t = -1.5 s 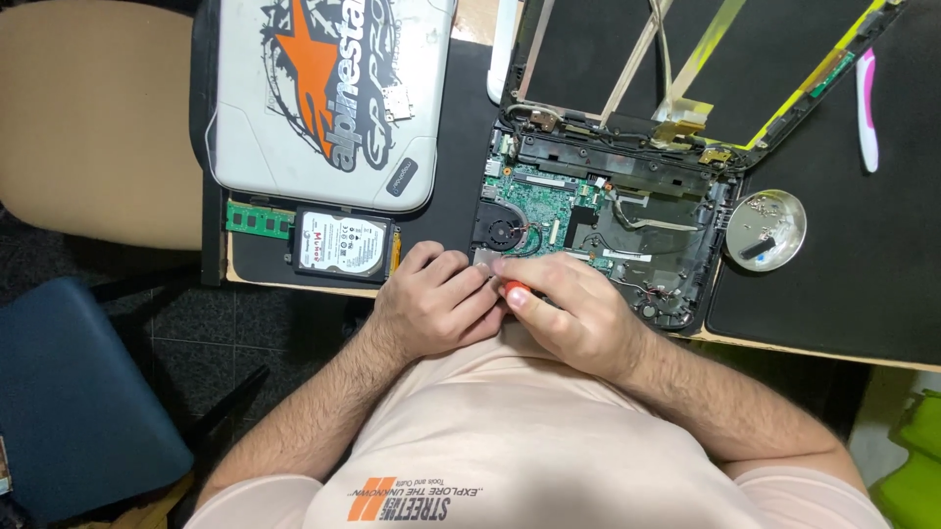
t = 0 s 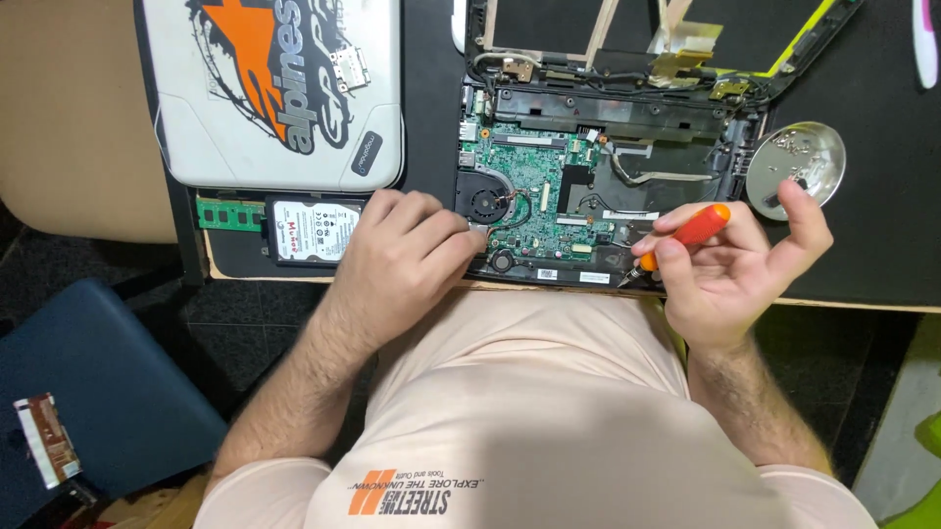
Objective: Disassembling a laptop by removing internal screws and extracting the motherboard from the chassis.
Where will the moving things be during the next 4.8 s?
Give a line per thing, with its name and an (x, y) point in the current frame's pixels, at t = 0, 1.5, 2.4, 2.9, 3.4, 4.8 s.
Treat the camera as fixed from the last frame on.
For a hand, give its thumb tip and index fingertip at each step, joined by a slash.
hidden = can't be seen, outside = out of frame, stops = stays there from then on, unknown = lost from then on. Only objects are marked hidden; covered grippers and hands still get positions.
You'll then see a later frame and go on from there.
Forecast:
orange and red screwdriver: (679, 240) (662, 242) (662, 243) (625, 250) (592, 231) (608, 223)
left hand: (476, 231)/(474, 242) (482, 226)/(470, 246) (488, 222)/(489, 232) (488, 228)/(482, 239) (495, 215)/(480, 225) (496, 227)/(491, 238)
right hand: (669, 234)/(770, 194) (635, 248)/(724, 205) (638, 243)/(725, 207) (610, 253)/(663, 240) (577, 231)/(623, 226) (602, 222)/(651, 215)

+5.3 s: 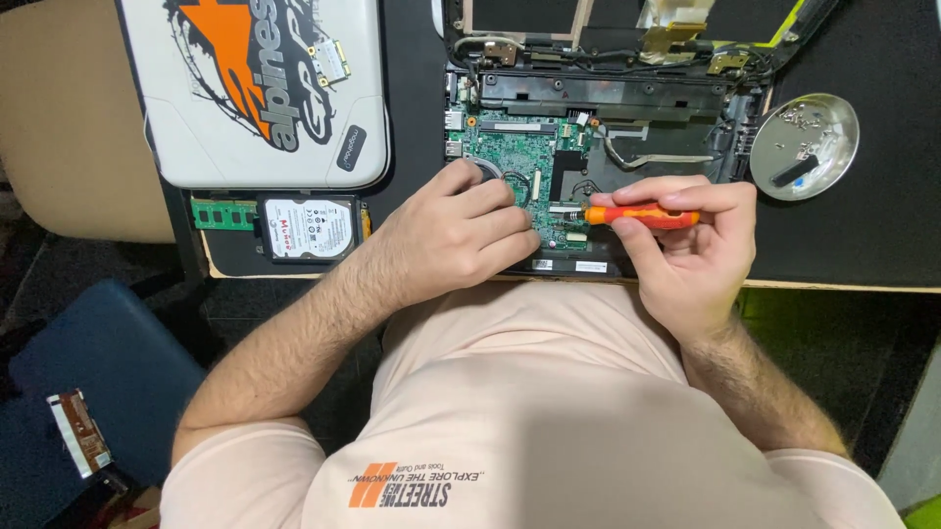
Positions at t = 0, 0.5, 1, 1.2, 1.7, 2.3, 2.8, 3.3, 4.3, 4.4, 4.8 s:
orange and red screwdriver: (629, 216) (615, 227) (618, 222) (621, 222) (620, 221) (615, 222) (630, 222) (634, 185) (496, 22) (493, 23) (468, 51)
left hand: (531, 223)/(529, 235) (515, 201)/(536, 214) (536, 201)/(553, 211) (534, 195)/(552, 210) (525, 194)/(548, 211) (520, 218)/(540, 205) (527, 229)/(528, 222) (453, 90)/(437, 69) (461, 77)/(441, 96) (456, 77)/(435, 84) (463, 96)/outside
right hand: (622, 215)/(675, 208) (602, 229)/(654, 214) (606, 222)/(658, 211) (605, 222)/(660, 211) (607, 223)/(662, 213) (601, 224)/(654, 216) (616, 221)/(671, 211) (632, 195)/(657, 133) (501, 64)/(511, 12) (499, 65)/(507, 12) (483, 84)/(479, 40)

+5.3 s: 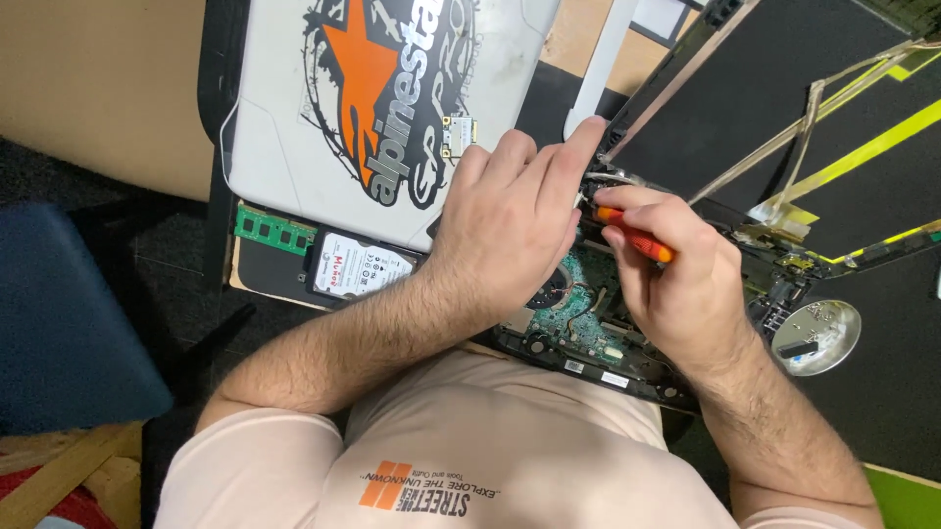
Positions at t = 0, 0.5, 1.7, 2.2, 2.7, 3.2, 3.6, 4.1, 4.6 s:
orange and red screwdriver: (631, 232) (642, 230) (865, 361) (911, 406) (892, 369) stops
left hand: (569, 192)/(594, 122) (561, 173)/(600, 117) (561, 283)/(574, 250) (593, 347)/(581, 353) (637, 352)/(638, 312) (647, 361)/(651, 285) (646, 358)/(649, 283) (641, 355)/(645, 284) (635, 353)/(644, 283)
right hand: (612, 230)/(638, 218) (622, 223)/(647, 217) (838, 342)/(935, 366) (906, 398)/(926, 403) (831, 339)/(832, 350) (687, 277)/(696, 285) (681, 278)/(683, 282) (689, 274)/(683, 278) (686, 270)/(684, 277)

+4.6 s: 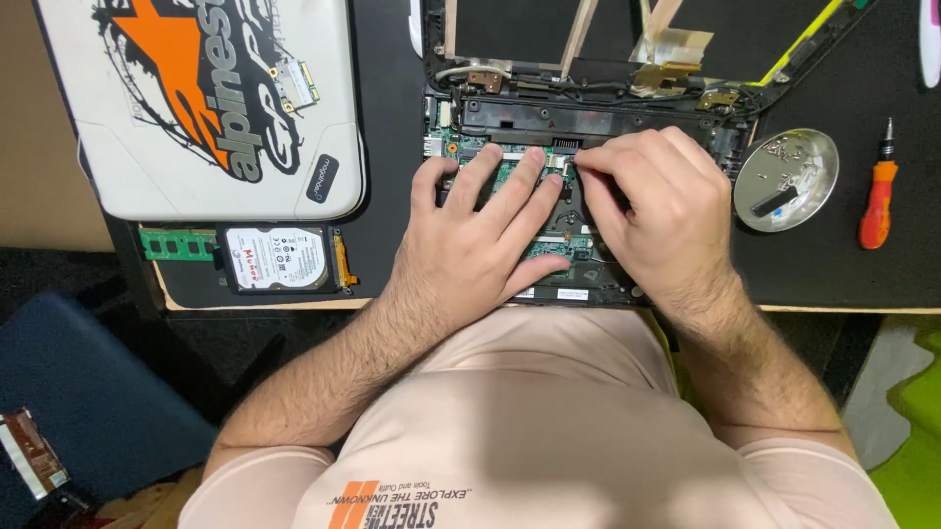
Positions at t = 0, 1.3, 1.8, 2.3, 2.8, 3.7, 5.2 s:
orange and red screwdriver: (879, 193) (879, 193) (879, 193) (874, 192) (803, 186) (629, 170) (879, 233)
right hand: (587, 151)/(584, 158) (573, 147)/(576, 153) (561, 150)/(572, 155) (902, 135)/(898, 132) unknown

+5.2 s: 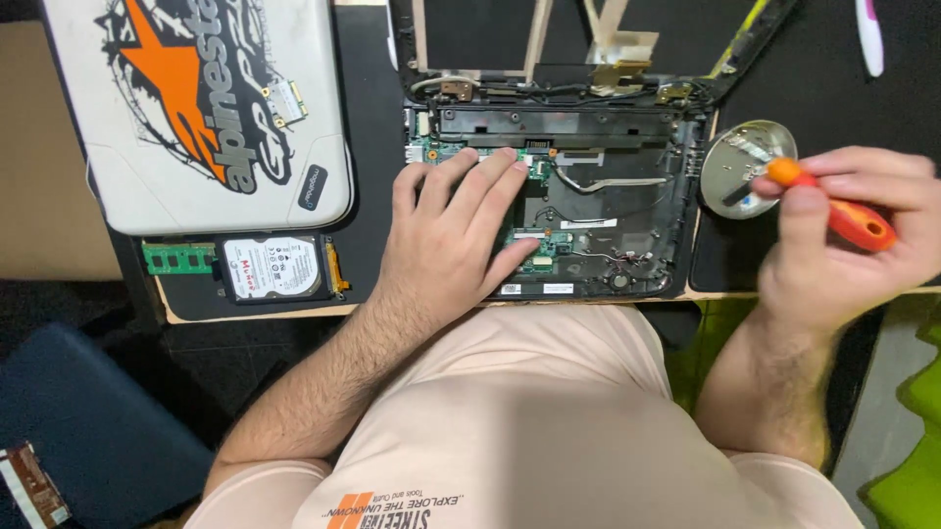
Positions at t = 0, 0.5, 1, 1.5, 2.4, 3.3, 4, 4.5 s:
orange and red screwdriver: (826, 203) (856, 171) stops
left hand: (539, 237)/(519, 167) (495, 217)/(487, 215) (496, 247)/(479, 246) (503, 250)/(485, 237) (503, 281)/(503, 273) (478, 322)/(465, 311) (441, 322)/(446, 325) (336, 285)/(343, 279)
right hand: (807, 176)/(833, 186) (853, 170)/(869, 167) (747, 205)/(755, 217) (670, 224)/(682, 228) (749, 225)/(741, 236) (639, 253)/(633, 272) (681, 243)/(662, 260) (712, 233)/(701, 228)

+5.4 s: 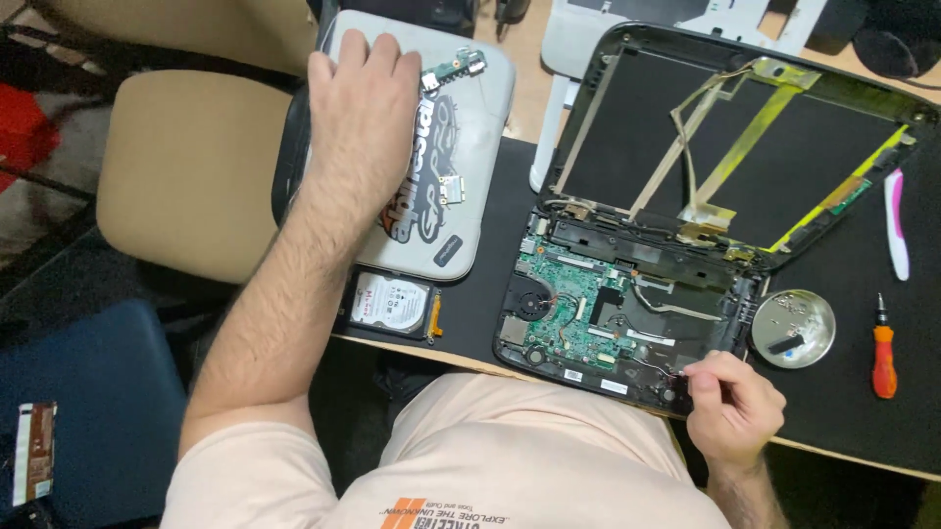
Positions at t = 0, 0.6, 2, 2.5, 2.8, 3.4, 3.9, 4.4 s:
narrow green port circuit board: (434, 76) (462, 221) (746, 373) (692, 381) (685, 378) (643, 359) (629, 358) (624, 360)
left hand: (383, 92)/(402, 73) (468, 241)/(454, 223) (622, 360)/(629, 351) (653, 390)/(662, 391) (618, 388)/(619, 384) (430, 333)/(408, 342) (333, 261)/(329, 267) (305, 285)/(302, 288)
right hand: (701, 371)/(691, 369) (683, 382)/(679, 383) (742, 400)/(757, 369) (665, 402)/(699, 393) (648, 394)/(662, 390) (609, 383)/(621, 372) (596, 381)/(607, 374) (593, 382)/(606, 381)

